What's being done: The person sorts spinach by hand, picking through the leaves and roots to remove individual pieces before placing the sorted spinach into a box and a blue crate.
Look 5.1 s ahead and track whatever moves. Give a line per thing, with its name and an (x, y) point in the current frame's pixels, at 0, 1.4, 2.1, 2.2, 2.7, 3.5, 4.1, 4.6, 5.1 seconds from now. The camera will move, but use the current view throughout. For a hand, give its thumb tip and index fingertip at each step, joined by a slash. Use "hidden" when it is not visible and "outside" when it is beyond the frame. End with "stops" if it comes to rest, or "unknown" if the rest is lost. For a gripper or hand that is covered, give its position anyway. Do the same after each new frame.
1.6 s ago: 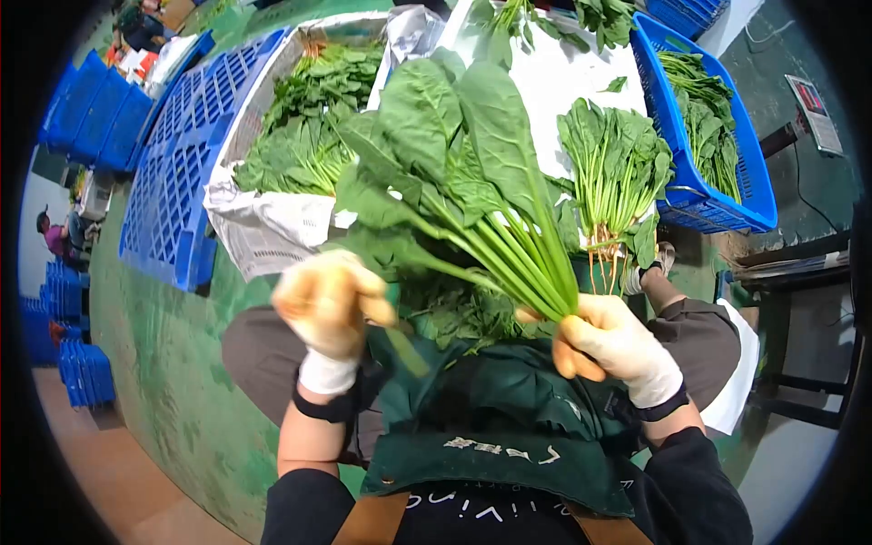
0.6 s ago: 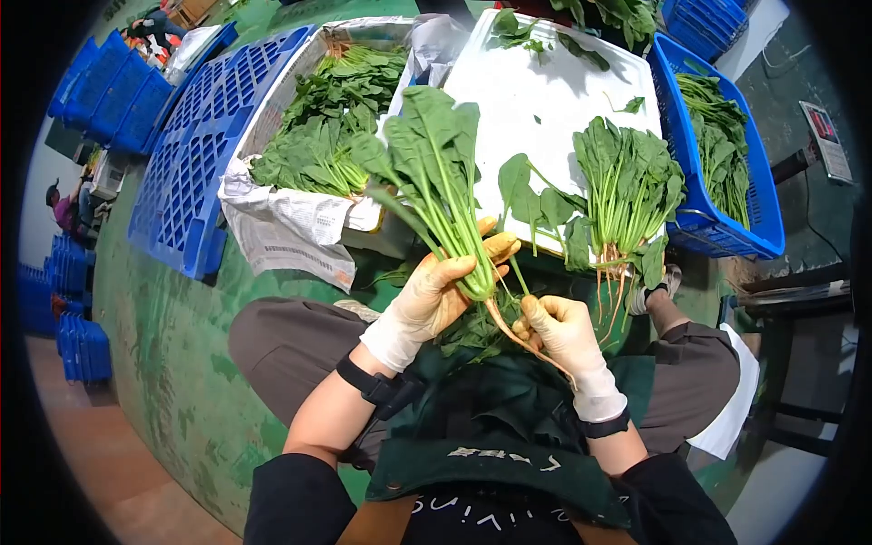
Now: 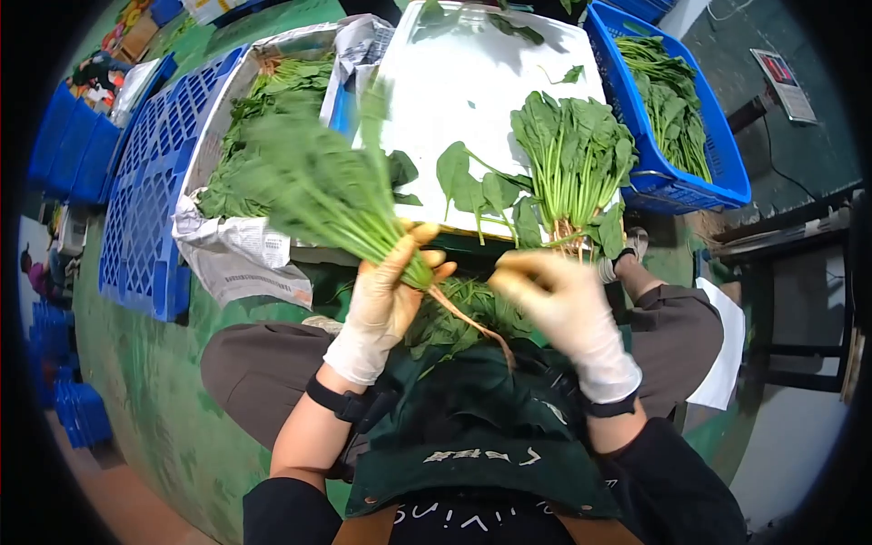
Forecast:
large spinach bunch with long roots: (341, 198) (409, 182) (415, 176) (421, 177) (344, 172) (417, 163) (409, 168) (405, 172) (414, 174)
left hand: (405, 245)/(414, 222) (468, 236)/(471, 215) (459, 233)/(466, 207) (467, 237)/(473, 211) (399, 207)/(406, 179) (479, 232)/(474, 220) (476, 242)/(470, 220) (480, 248)/(476, 223) (454, 241)/(480, 229)
right hand: (503, 283)/(512, 263) (484, 260)/(491, 253) (502, 254)/(484, 256) (485, 257)/(481, 253) (508, 255)/(506, 272) (492, 261)/(509, 252) (486, 268)/(499, 249) (489, 268)/(506, 261) (521, 245)/(503, 253)

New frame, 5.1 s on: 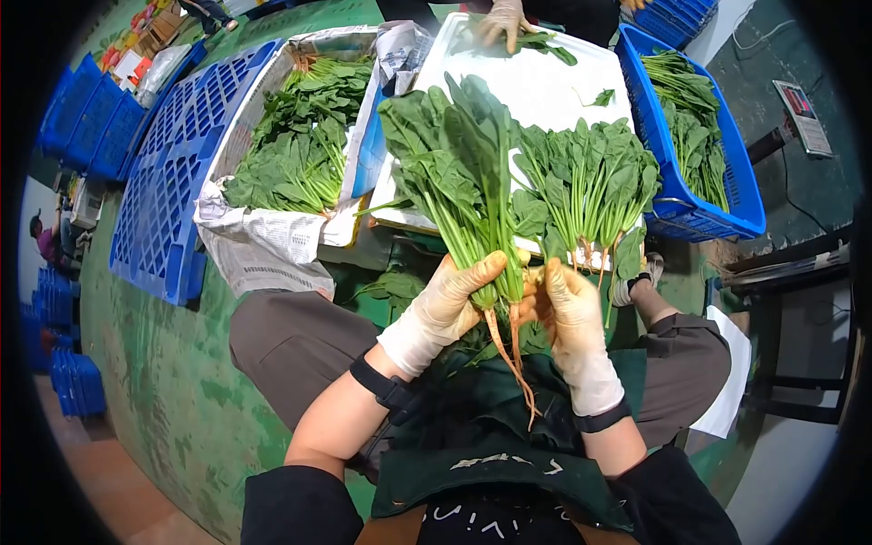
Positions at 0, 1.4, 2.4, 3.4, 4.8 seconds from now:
large spinach bunch with long roots: (461, 184) (450, 177) (476, 165) (457, 183) (425, 170)
left hand: (495, 252)/(518, 243) (514, 261)/(512, 232) (532, 282)/(521, 241) (517, 264)/(511, 233) (496, 262)/(490, 234)
right hand: (556, 261)/(536, 268) (533, 248)/(535, 246) (512, 239)/(528, 214) (572, 214)/(554, 213) (523, 259)/(529, 224)

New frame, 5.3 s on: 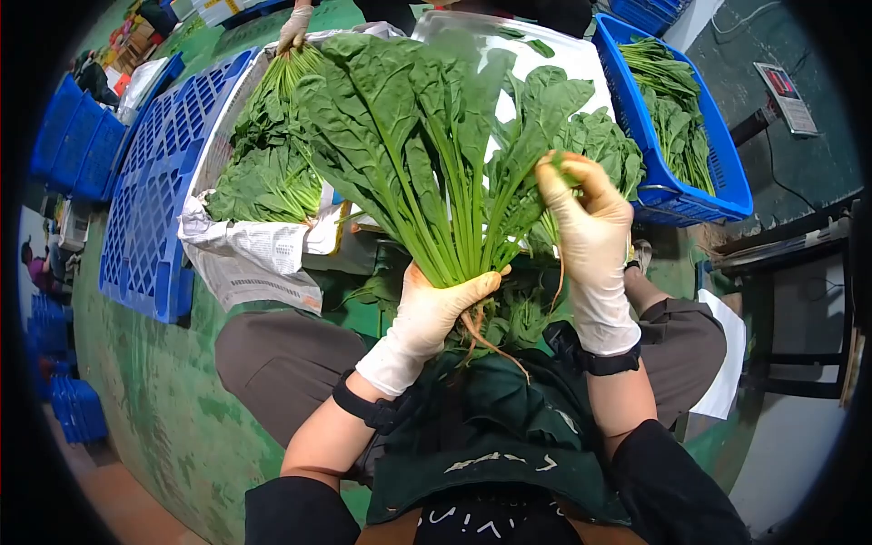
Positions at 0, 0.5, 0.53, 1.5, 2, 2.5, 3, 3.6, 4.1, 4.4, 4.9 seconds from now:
large spinach bunch with long roots: (436, 170) (372, 183) (373, 183) (411, 193) (417, 189) (412, 192) (419, 195) (365, 183) (386, 179) stops
left hand: (497, 275)/(488, 242) (422, 224)/(434, 200) (423, 223)/(436, 200) (467, 241)/(467, 230) (493, 260)/(479, 246) (475, 258)/(477, 233) (484, 267)/(480, 242) (414, 236)/(433, 210) (451, 249)/(457, 234) (462, 244)/(453, 229) (461, 252)/(455, 236)
right hand: (547, 173)/(556, 156) (534, 296)/(535, 239) (514, 307)/(512, 246) (564, 219)/(566, 229) (504, 280)/(510, 263) (526, 279)/(517, 287) (499, 279)/(500, 273) (533, 229)/(544, 226) (562, 184)/(559, 191) (489, 256)/(501, 237) (477, 280)/(483, 263)

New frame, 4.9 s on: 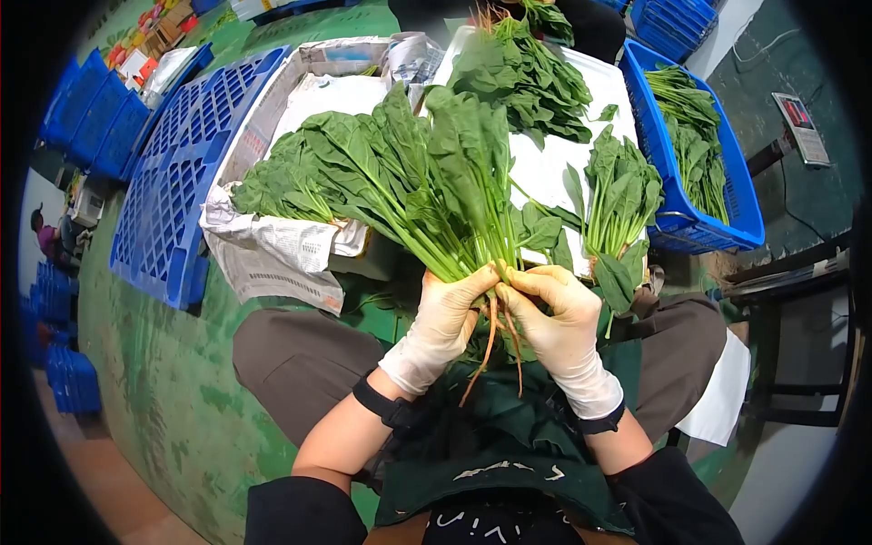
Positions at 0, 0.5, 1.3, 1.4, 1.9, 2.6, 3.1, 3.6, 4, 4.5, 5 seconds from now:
large spinach bunch with long roots: (436, 191) (439, 194) (418, 196) (425, 193) (431, 177) (629, 220) (600, 206) (625, 221) (632, 220) (745, 243) (764, 131)
long single spinach leaf: hidden hidden hidden hidden hidden hidden hidden hidden (608, 144) (554, 196) (485, 204)
left hand: (496, 264)/(491, 248) (488, 263)/(487, 241) (450, 247)/(468, 231) (458, 252)/(474, 235) (491, 271)/(489, 244) (568, 345)/(570, 281) (585, 264)/(591, 215) (605, 254)/(607, 220) (592, 228)/(588, 210) (573, 238)/(574, 232) (517, 252)/(514, 256)
right hand: (510, 291)/(517, 275) (515, 285)/(509, 306) (529, 278)/(521, 267) (500, 290)/(504, 260) (513, 334)/(514, 312) (581, 294)/(562, 259) (568, 303)/(561, 257) (572, 312)/(571, 254) (587, 294)/(574, 266) (712, 253)/(706, 235) (740, 152)/(756, 157)

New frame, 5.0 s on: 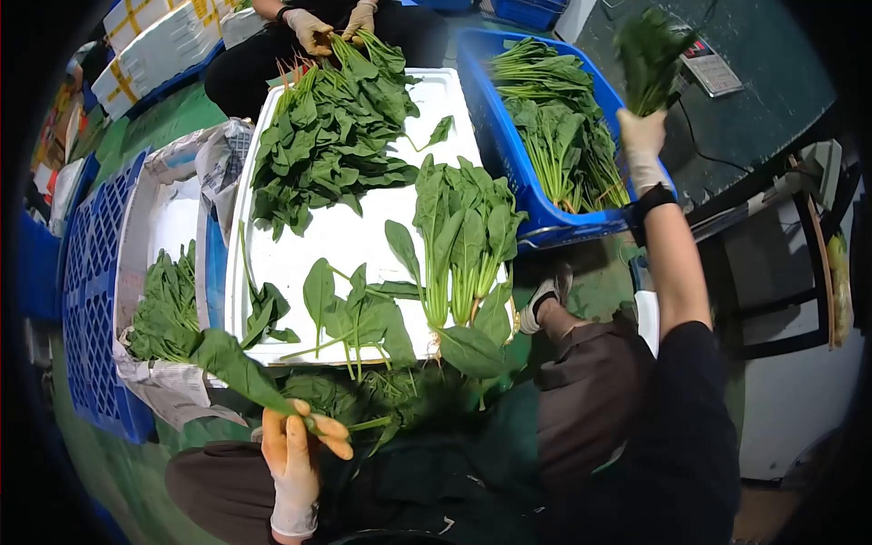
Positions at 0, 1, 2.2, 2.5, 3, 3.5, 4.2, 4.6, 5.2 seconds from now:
large spinach bunch with long roots: (647, 82) (560, 155) stops
smaller spinach bunch with roots: (461, 238) (459, 235) (325, 308) (331, 293) (296, 322) (276, 298) (309, 288) (299, 301) (292, 305)
left hand: (289, 415)/(301, 407) (380, 459)/(376, 433) (350, 400)/(344, 360) (351, 412)/(360, 368) (322, 390)/(334, 358) (308, 381)/(317, 362) (347, 387)/(344, 354) (327, 396)/(336, 351) (332, 389)/(340, 356)
right hand: (620, 118)/(643, 115) (422, 328)/(447, 312) (384, 413)/(390, 403) (378, 415)/(385, 406) (388, 393)/(386, 388) (444, 323)/(476, 299) (366, 399)/(379, 385) (399, 390)/(380, 387) (359, 413)/(371, 385)

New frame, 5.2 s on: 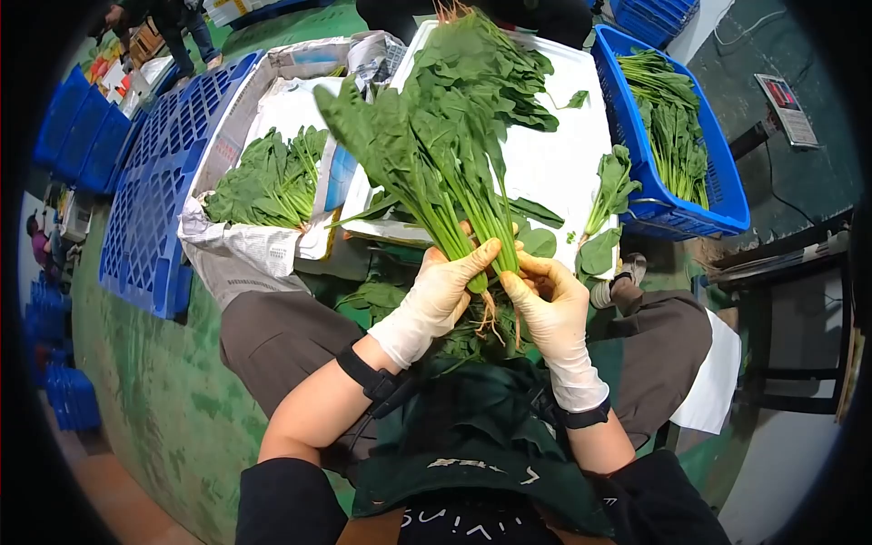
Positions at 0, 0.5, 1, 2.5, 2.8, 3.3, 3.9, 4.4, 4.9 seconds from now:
smaller spinach bunch with roots: (443, 184) (452, 196) (412, 178) (432, 179) (432, 180) (448, 163) (454, 173) (437, 184) (434, 188)
left hand: (494, 245)/(500, 224) (505, 255)/(507, 228) (516, 263)/(515, 229) (476, 231)/(482, 209) (496, 247)/(489, 226) (499, 251)/(481, 222) (502, 255)/(495, 234) (493, 244)/(490, 223) (488, 240)/(494, 227)
right hand: (504, 280)/(519, 260) (523, 266)/(522, 267) (525, 252)/(526, 257) (584, 226)/(604, 235) (584, 213)/(583, 223) (505, 272)/(519, 250) (515, 265)/(519, 261) (513, 262)/(521, 248) (525, 261)/(522, 257)

